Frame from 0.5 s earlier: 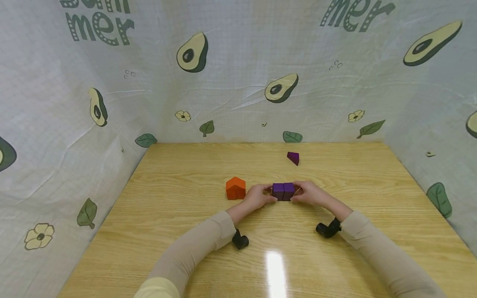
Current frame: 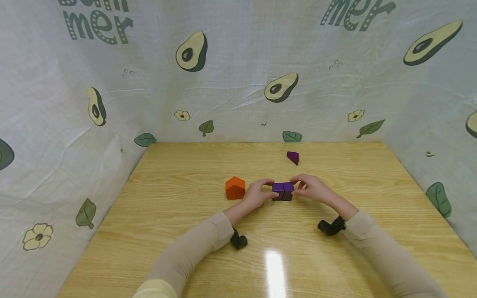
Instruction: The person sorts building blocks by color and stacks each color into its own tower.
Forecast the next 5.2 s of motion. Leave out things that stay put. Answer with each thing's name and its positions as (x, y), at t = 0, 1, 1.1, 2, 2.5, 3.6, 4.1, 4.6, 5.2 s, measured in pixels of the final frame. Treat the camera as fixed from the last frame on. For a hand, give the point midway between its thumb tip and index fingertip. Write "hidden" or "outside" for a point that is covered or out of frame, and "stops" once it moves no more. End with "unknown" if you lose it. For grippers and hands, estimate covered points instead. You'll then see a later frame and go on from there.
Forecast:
purple triangular block: (294, 156) (294, 156) (294, 156) (294, 156) (294, 156) (289, 161) (288, 162) (288, 162) (284, 173)
right hand: (295, 189) (294, 190) (294, 190) (303, 178) (304, 155) (297, 160) (294, 161) (294, 161) (291, 175)

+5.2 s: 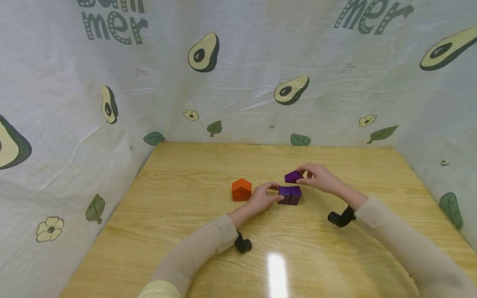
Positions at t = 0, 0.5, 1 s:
purple triangular block: (293, 176) (289, 187) (289, 188)
right hand: (300, 179) (295, 188) (295, 190)

